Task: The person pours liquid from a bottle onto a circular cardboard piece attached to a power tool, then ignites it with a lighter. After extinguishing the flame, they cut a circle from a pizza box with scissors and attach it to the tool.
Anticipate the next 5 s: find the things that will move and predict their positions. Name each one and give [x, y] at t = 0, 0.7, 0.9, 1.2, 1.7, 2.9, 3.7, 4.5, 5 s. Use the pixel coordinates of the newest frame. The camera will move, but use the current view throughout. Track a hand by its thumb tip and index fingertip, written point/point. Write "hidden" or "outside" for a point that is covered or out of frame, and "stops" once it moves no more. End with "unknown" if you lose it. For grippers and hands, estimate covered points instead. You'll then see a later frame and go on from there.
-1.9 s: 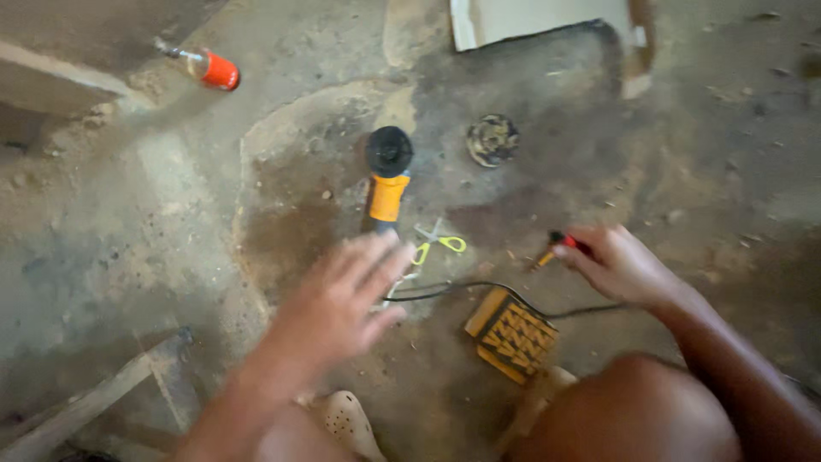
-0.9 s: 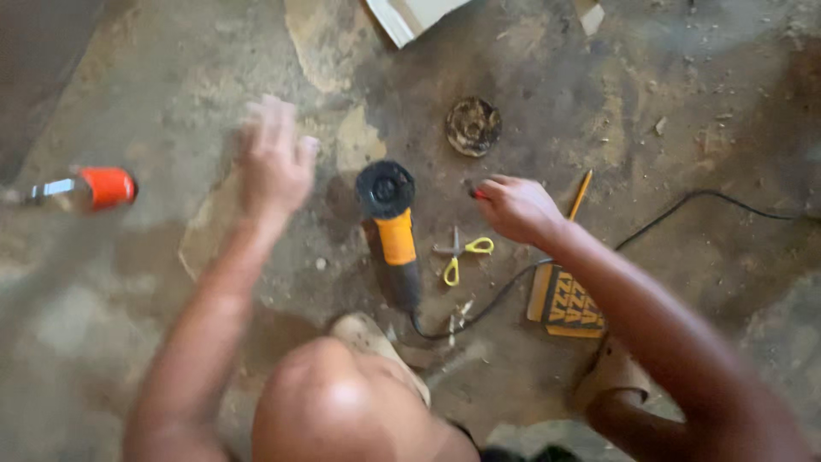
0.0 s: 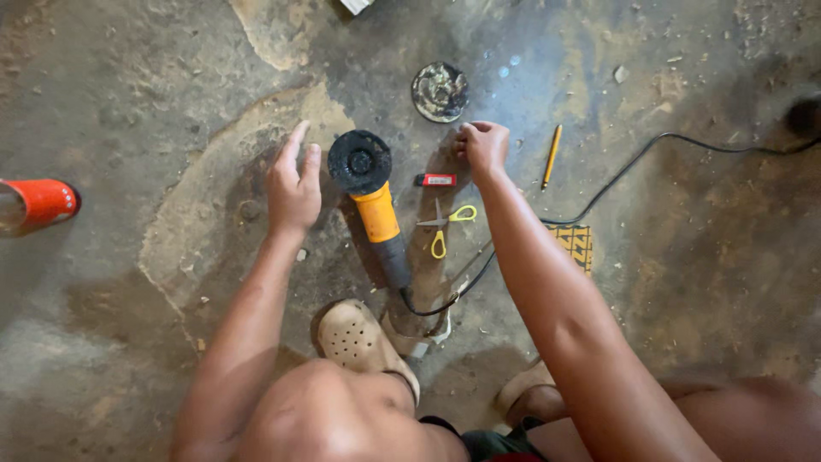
round cardboard disc: [440, 92] [436, 90] [437, 86] [449, 84] [402, 133] [377, 182] [359, 177] [364, 169] [362, 161]
left hand: [313, 146]/[303, 123] [314, 136]/[311, 117] [306, 131]/[304, 113] [271, 126]/[270, 107] [232, 124]/[233, 105] [336, 171]/[332, 168] [320, 176]/[316, 166] [334, 182]/[326, 170] [334, 172]/[326, 161]
right hand: [459, 118]/[456, 118] [454, 102]/[456, 108] [457, 95]/[457, 99] [472, 113]/[472, 109] [433, 135]/[435, 134] [408, 200]/[408, 198] [404, 174]/[407, 167] [395, 162]/[399, 155] [391, 155]/[395, 149]

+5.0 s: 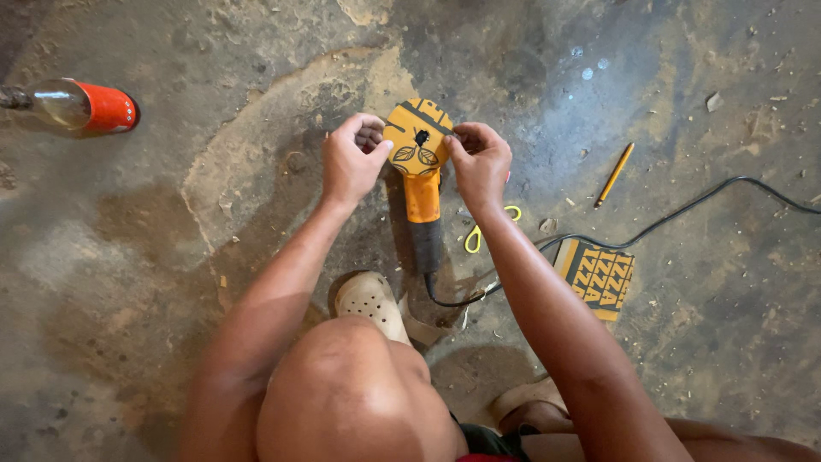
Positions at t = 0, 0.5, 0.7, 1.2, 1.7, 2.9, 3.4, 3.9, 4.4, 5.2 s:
round cardboard disc: [418, 136] [417, 136] [417, 136] [417, 135] [418, 135] [416, 133] [482, 150] [425, 165] [433, 167] [444, 171]
orange angle grinder: [422, 198] [422, 198] [422, 198] [422, 198] [422, 198] [421, 188] [474, 223] [462, 228] [464, 233] [470, 240]
left hand: [388, 141]/[383, 129] [387, 139]/[381, 129] [386, 139]/[380, 130] [403, 135]/[388, 119] [411, 135]/[399, 127] [441, 193]/[408, 181] [447, 220]/[451, 194] [376, 79]/[381, 48] [471, 109]/[444, 43] [327, 151]/[297, 34]
right hand: [448, 137]/[454, 131] [449, 137]/[453, 131] [448, 136]/[453, 130] [448, 135]/[456, 131] [433, 136]/[455, 117] [437, 200]/[435, 190] [477, 219]/[462, 188] [449, 240]/[460, 209] [450, 249]/[448, 225] [458, 257]/[451, 232]

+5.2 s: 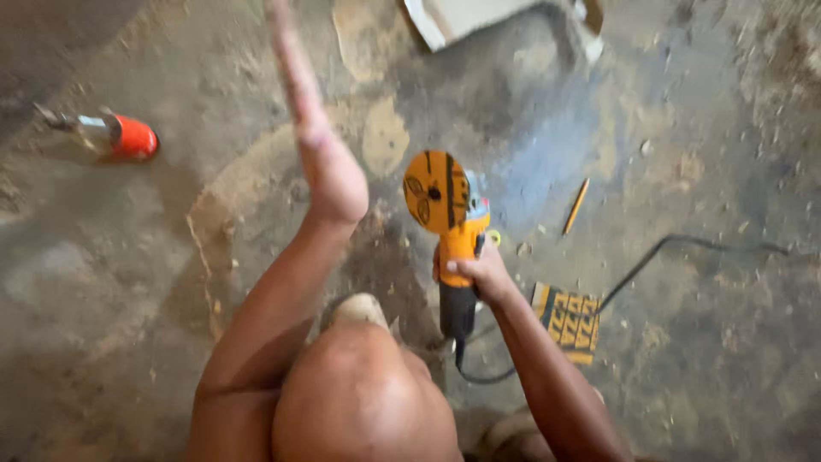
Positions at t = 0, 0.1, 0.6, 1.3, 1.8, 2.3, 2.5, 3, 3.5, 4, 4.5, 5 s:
round cardboard disc: [435, 191] [432, 192] [397, 194] [411, 181] [400, 179] [408, 176] [451, 155] [441, 155] [396, 187] [392, 184] [380, 190] [393, 178]
orange angle grinder: [459, 252] [456, 252] [449, 256] [453, 251] [463, 240] [472, 233] [491, 230] [483, 229] [454, 245] [446, 246] [441, 241] [451, 234]
left hand: [352, 147]/[333, 63] [430, 163]/[414, 83] [474, 145]/[458, 80] [381, 119]/[423, 78] [373, 112]/[431, 86] [358, 112]/[412, 120] [319, 98]/[367, 86] [323, 110]/[372, 92] [362, 110]/[392, 111] [367, 118]/[413, 118] [371, 129]/[423, 137] [383, 128]/[429, 138]
right hand: [448, 268]/[441, 248] [445, 268]/[440, 249] [444, 272]/[435, 255] [440, 269]/[438, 235] [443, 264]/[451, 220] [457, 258]/[458, 222] [467, 256]/[467, 219] [457, 253]/[460, 213] [442, 266]/[447, 231] [435, 265]/[439, 227] [430, 263]/[431, 221] [436, 255]/[440, 220]

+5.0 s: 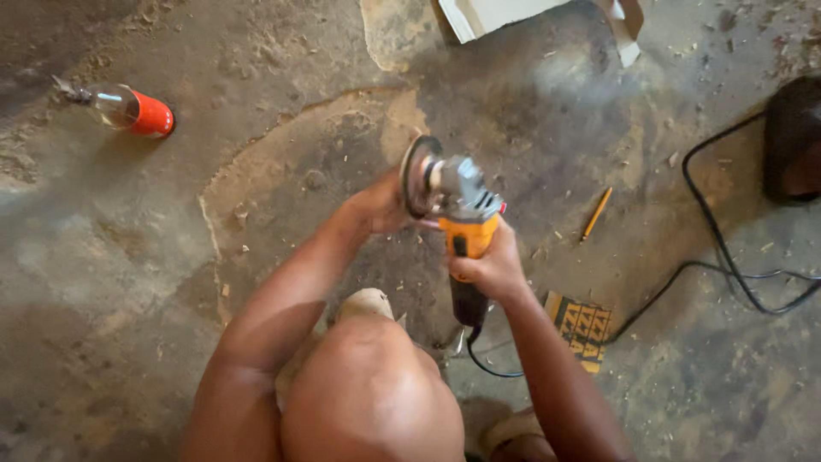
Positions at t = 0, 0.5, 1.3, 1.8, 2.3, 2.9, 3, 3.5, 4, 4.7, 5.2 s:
round cardboard disc: [412, 176] [429, 166] [390, 187] [440, 173] [417, 177] [409, 164] [410, 164] [427, 159] [399, 161] [422, 164] [422, 164]
orange angle grinder: [468, 239] [472, 237] [448, 241] [466, 238] [426, 224] [417, 216] [418, 217] [417, 216] [406, 214] [421, 218] [421, 218]
yellow-handled scissors: [501, 244] [501, 244] [501, 244] [501, 244] [501, 244] [501, 244] [501, 244] [501, 244] [501, 244] [501, 244] [483, 244]
square pizza box piece: [579, 330] [579, 330] [579, 330] [579, 330] [579, 330] [579, 330] [579, 330] [579, 330] [569, 331] [571, 338] [568, 345]
left hand: [405, 124]/[449, 135] [348, 87]/[389, 55] [357, 117]/[432, 123] [412, 148]/[427, 144] [411, 166]/[407, 157] [413, 157]/[403, 148] [413, 157]/[404, 147] [449, 150]/[435, 95] [402, 155]/[399, 104] [437, 170]/[436, 156] [476, 275]/[467, 272]
right hand: [450, 258]/[456, 221] [453, 254]/[456, 219] [435, 262]/[437, 222] [474, 249]/[444, 224] [411, 231]/[425, 213] [431, 220]/[447, 204] [440, 216]/[454, 201] [517, 229]/[527, 218] [601, 324]/[611, 322] [584, 311]/[587, 302] [579, 313]/[586, 305]

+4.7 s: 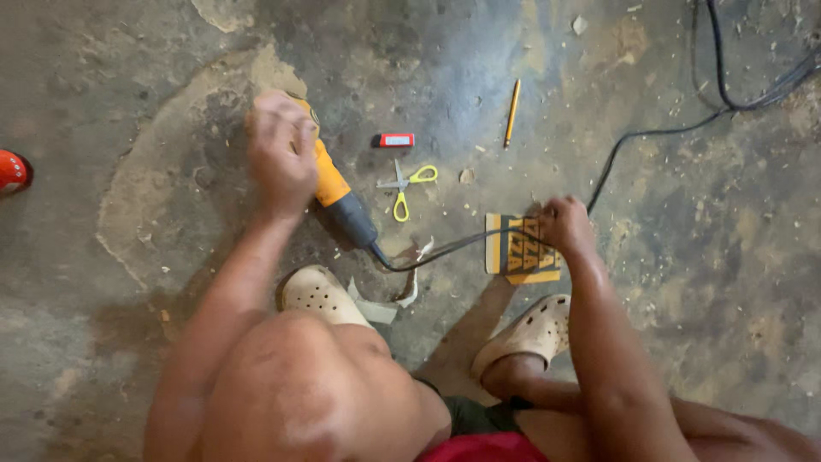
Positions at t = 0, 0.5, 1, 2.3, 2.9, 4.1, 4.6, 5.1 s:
yellow-handled scissors: [404, 184] [404, 184] [416, 176] [424, 99] hidden hidden hidden hidden
square pizza box piece: [522, 248] [523, 255] [504, 290] [551, 136] hidden hidden hidden hidden
left hand: [310, 123]/[299, 108] [413, 218]/[405, 217] [404, 198]/[408, 179] [442, 93]/[448, 89] unknown
right hand: [538, 215]/[539, 206] [533, 219]/[539, 210] [522, 252]/[537, 239] [553, 117]/[556, 93] unknown

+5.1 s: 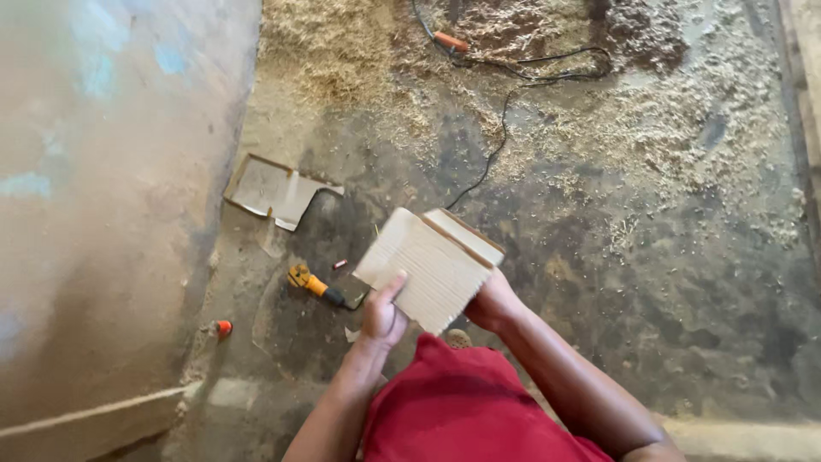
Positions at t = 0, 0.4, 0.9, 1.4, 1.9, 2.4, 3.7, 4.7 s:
yellow-handled scissors: [430, 305] [431, 321] [432, 343] [450, 309] [447, 310] [442, 304] [441, 289] [440, 279]
square pizza box piece: [428, 268] [434, 269] [422, 281] [365, 246] [371, 239] [358, 240] [356, 241] [351, 246]
left hand: [400, 275]/[409, 257] [406, 273]/[421, 258] [394, 291]/[408, 278] [356, 278]/[348, 261] [396, 288]/[410, 294] [420, 301]/[405, 283] [403, 290]/[420, 294] [397, 298]/[400, 289]
right hand: [458, 258]/[441, 249] [462, 275]/[453, 264] [441, 317]/[416, 319] [447, 327]/[438, 308] [440, 331]/[431, 289] [434, 325]/[424, 289] [444, 310]/[449, 276] [445, 300]/[444, 255]

